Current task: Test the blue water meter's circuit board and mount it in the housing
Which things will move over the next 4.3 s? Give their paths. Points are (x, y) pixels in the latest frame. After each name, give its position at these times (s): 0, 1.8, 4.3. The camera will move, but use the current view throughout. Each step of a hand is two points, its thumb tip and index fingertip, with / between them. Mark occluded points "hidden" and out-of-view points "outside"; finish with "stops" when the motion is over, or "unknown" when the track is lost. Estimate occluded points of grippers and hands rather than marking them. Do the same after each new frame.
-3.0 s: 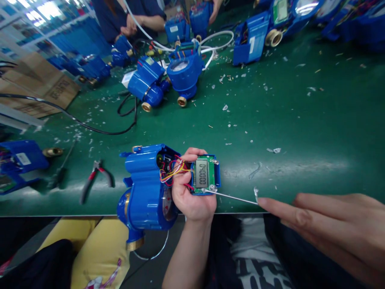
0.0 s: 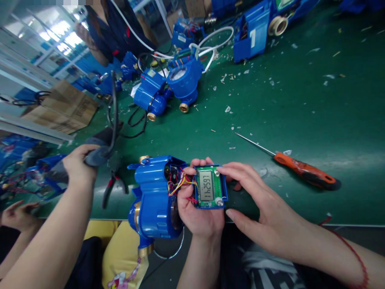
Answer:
green circuit board with LCD in blue tray: (210, 187) (188, 183) (138, 171)
blue water meter with open housing: (158, 202) (163, 193) (156, 192)
left hand: (190, 183)/(192, 175) (166, 208)/(138, 188) (129, 208)/(129, 190)
right hand: (236, 208)/(218, 173) (216, 186)/(173, 165) (134, 188)/(155, 160)

